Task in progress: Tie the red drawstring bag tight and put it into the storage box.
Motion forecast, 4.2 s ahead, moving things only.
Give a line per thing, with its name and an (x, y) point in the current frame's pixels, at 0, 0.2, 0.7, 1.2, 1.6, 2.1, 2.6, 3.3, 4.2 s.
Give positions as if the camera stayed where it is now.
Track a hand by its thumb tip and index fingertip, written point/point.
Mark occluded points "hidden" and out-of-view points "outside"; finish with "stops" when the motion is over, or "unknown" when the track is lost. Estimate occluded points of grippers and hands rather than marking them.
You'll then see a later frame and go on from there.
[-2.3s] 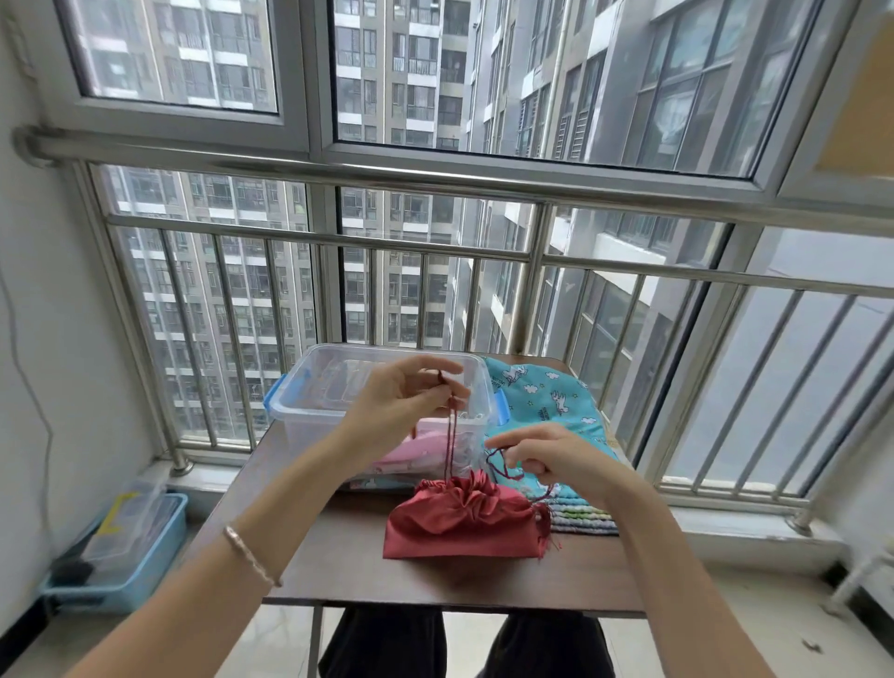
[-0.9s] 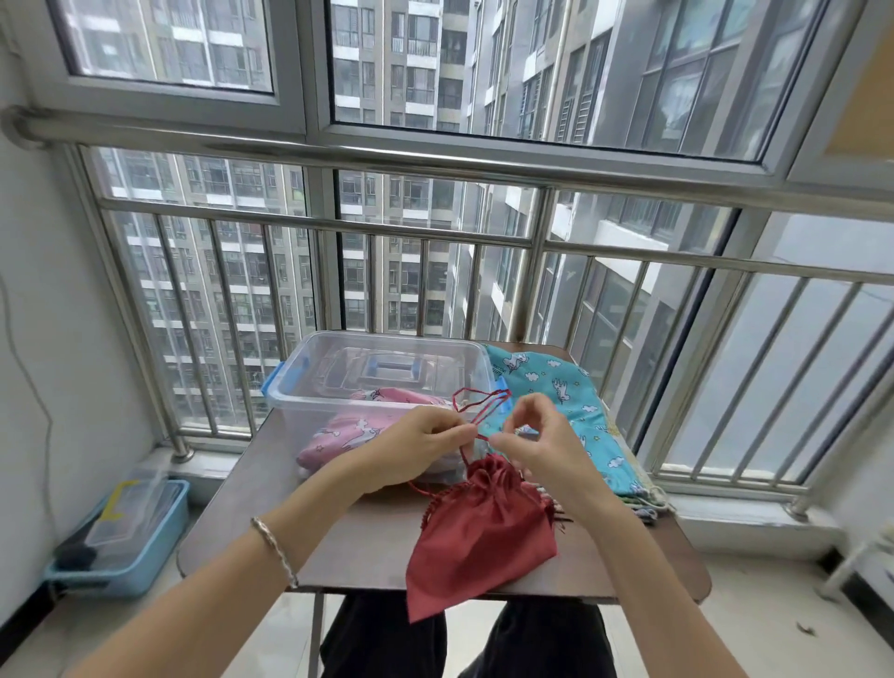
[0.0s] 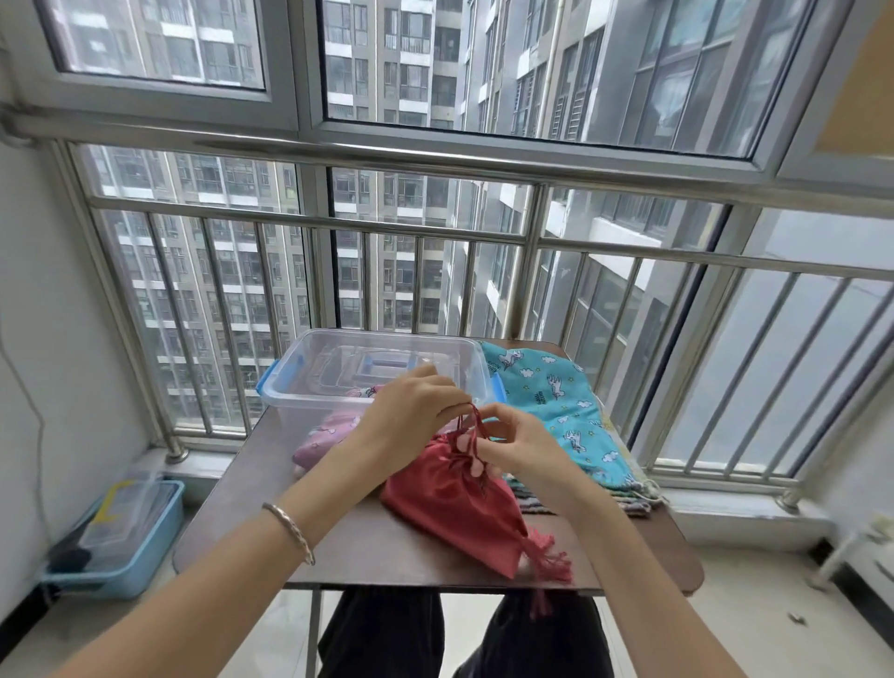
red drawstring bag: (458, 505) (451, 505) (447, 508) (455, 526) (452, 532) (471, 538) (457, 537) (459, 536) (454, 547)
left hand: (474, 406)/(468, 414) (467, 428)/(455, 435) (429, 432)/(419, 442) (407, 441)/(404, 442) (461, 417)/(481, 406) (494, 429)/(486, 405) (442, 454)/(450, 453) (464, 453)/(464, 465) (456, 452)/(448, 469)
right hand: (457, 444)/(461, 431) (495, 415)/(478, 412) (562, 405)/(556, 418) (524, 441)/(515, 459) (455, 472)/(466, 487) (473, 435)/(476, 466) (463, 439)/(455, 448) (474, 461)/(468, 441) (473, 455)/(455, 456)

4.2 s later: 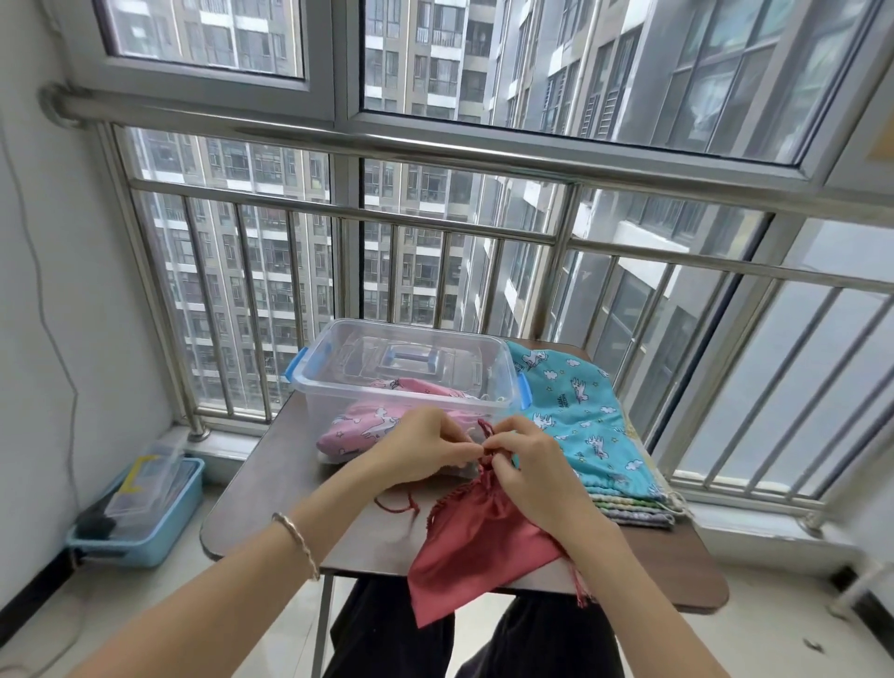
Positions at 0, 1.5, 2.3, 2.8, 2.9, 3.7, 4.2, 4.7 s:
red drawstring bag: (475, 544) (481, 525) (502, 531) (496, 527) (494, 524) (486, 541) stops
left hand: (481, 449)/(472, 466) (495, 433)/(496, 448) (463, 448)/(466, 447) (479, 420)/(493, 424) (479, 413)/(492, 420) (496, 445)/(505, 428) (503, 462)/(500, 438) (499, 472)/(490, 441)
right hand: (497, 453)/(479, 453) (500, 442)/(515, 447) (544, 458)/(541, 468) (522, 419)/(521, 452) (513, 420)/(519, 448) (496, 467)/(495, 471) (504, 475)/(505, 462) (495, 468)/(489, 474)

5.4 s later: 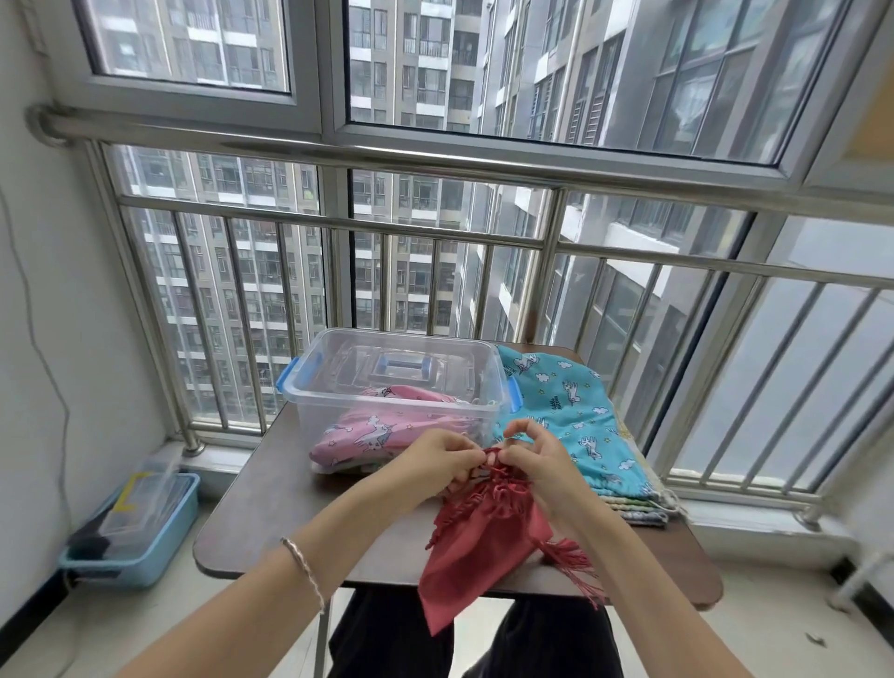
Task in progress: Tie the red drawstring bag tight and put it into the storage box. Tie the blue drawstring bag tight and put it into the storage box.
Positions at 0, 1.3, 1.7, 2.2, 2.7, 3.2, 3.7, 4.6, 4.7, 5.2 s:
red drawstring bag: (483, 540) (477, 542) (476, 542) (470, 537) (456, 328) (409, 330) (419, 373) (417, 416) (414, 414) (451, 396)
left hand: (485, 458)/(486, 468) (454, 472)/(461, 465) (443, 481)/(449, 487) (472, 462)/(465, 465) (435, 334)/(398, 282) (385, 365)/(377, 366) (398, 403)/(420, 384) (401, 404)/(379, 406) (394, 397)/(374, 401) (486, 329)/(496, 329)
right hand: (495, 462)/(501, 439) (547, 448)/(543, 457) (542, 459)/(540, 468) (480, 475)/(466, 451) (484, 277)/(490, 274) (456, 342)/(462, 339) (436, 396)/(433, 392) (437, 431)/(433, 421) (436, 431)/(431, 418) (513, 335)/(504, 330)

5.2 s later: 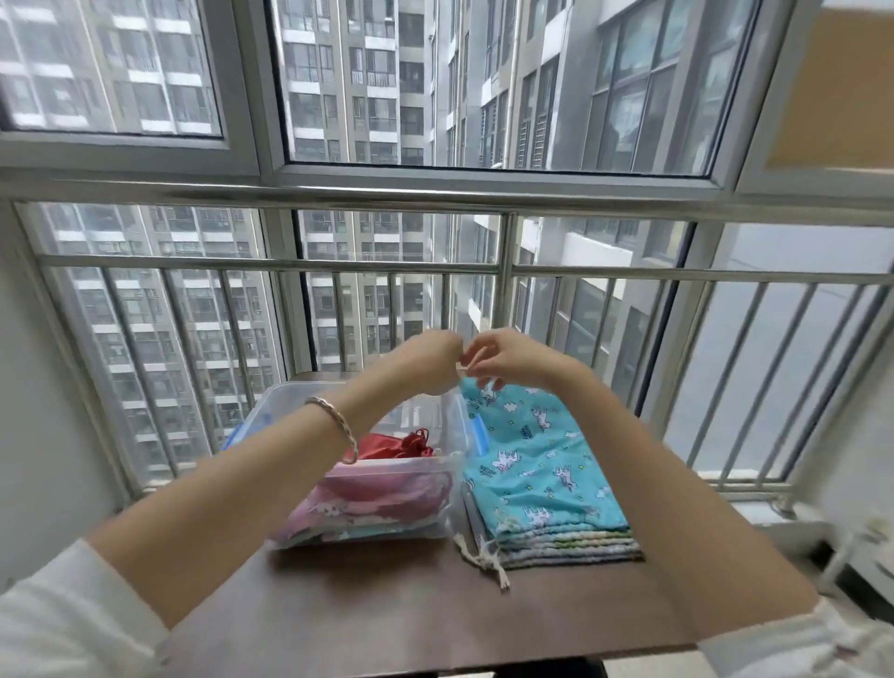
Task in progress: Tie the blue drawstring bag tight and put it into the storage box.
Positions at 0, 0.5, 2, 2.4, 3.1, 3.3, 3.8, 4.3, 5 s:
blue unicorn drawstring bag: (539, 454) (536, 447) (587, 402) (508, 466) (439, 505) (439, 515) (436, 519) stops
left hand: (444, 372)/(455, 370) (518, 513)/(518, 512) (529, 291)/(539, 302) (464, 293)/(478, 324) (336, 325)/(345, 329) (258, 329)/(265, 333) (297, 232)/(307, 227) (476, 257)/(480, 328) (445, 326)/(444, 330)
right hand: (472, 376)/(463, 371) (597, 531)/(606, 502) (638, 282)/(629, 262) (614, 277)/(592, 297) (578, 373)/(607, 415) (628, 368)/(652, 393) (568, 292)/(527, 301) (426, 316)/(425, 342) (458, 284)/(457, 312)

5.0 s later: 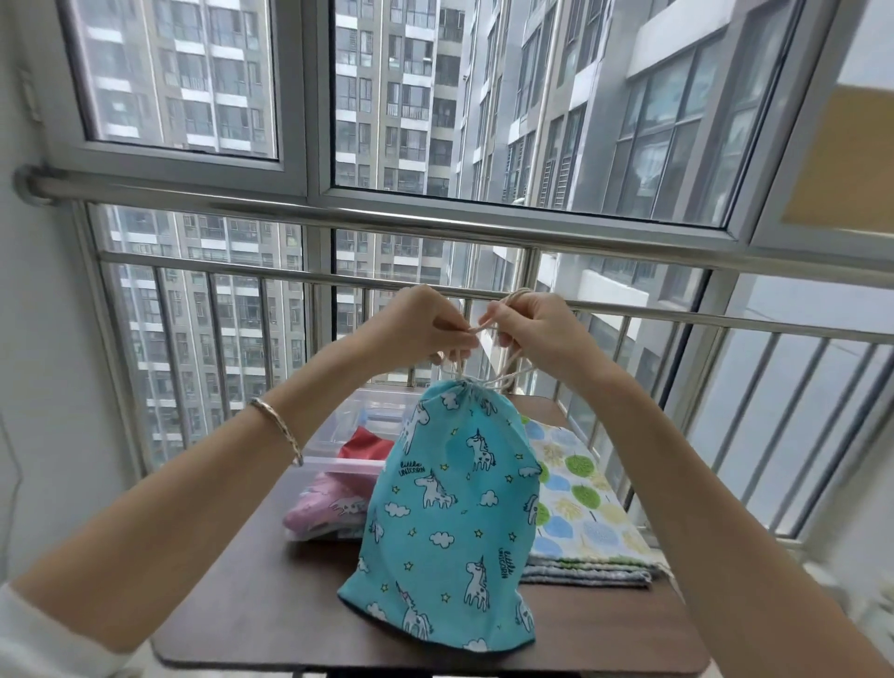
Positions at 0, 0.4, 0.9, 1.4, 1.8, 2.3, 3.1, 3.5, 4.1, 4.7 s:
left hand: (474, 343)/(472, 346) (432, 310)/(431, 328) (436, 342)/(441, 362) (508, 348)/(505, 368) (475, 326)/(461, 353) (479, 317)/(473, 330) (422, 317)/(424, 338) (446, 318)/(450, 319) (494, 321)/(497, 335) (434, 348)/(439, 358)
right hand: (489, 307)/(485, 331) (516, 307)/(511, 336) (480, 348)/(472, 351) (494, 334)/(486, 336) (499, 358)/(482, 325) (473, 348)/(470, 348) (566, 318)/(536, 331) (481, 363)/(506, 379) (471, 349)/(469, 387) (506, 332)/(496, 348)

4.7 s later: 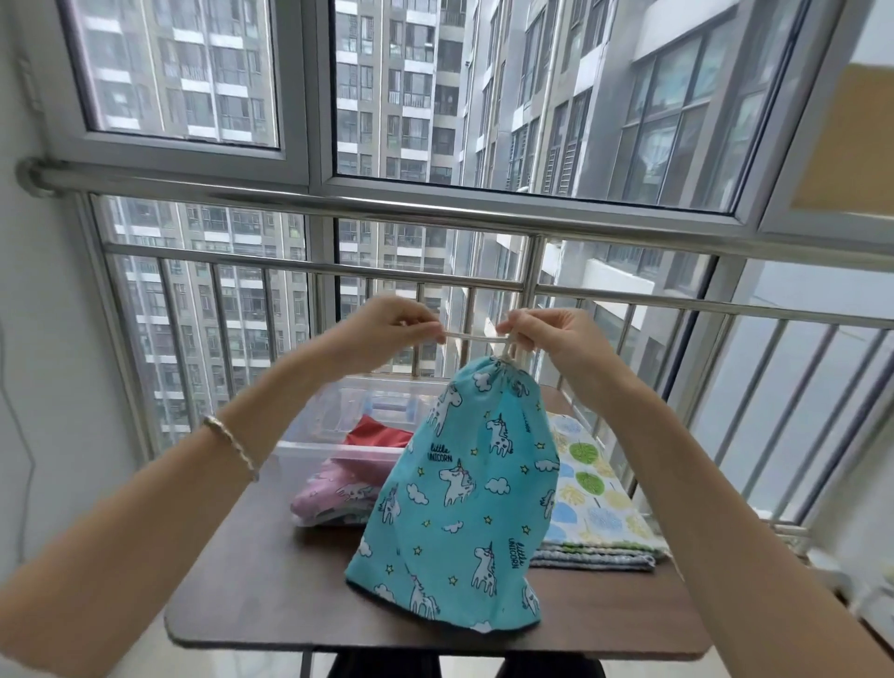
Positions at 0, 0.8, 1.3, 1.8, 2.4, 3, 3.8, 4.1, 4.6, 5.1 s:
blue unicorn drawstring bag: (467, 496) (455, 501) (459, 501) (463, 497) (461, 499) (461, 502) (458, 505) (458, 512) (457, 516) (457, 521)
left hand: (438, 334)/(442, 344) (463, 357)/(464, 365) (490, 352)/(490, 360) (489, 343)/(479, 366) (489, 344)/(480, 363) (498, 340)/(488, 363) (471, 347)/(470, 341) (475, 358)/(478, 344) (495, 374)/(499, 352) (499, 385)/(505, 361)
right hand: (510, 317)/(500, 333) (489, 329)/(478, 332) (480, 321)/(466, 319) (494, 350)/(496, 332) (484, 350)/(490, 339) (488, 337)/(492, 353) (515, 346)/(517, 376) (482, 383)/(503, 396) (486, 394)/(494, 402) (492, 399)/(495, 410)

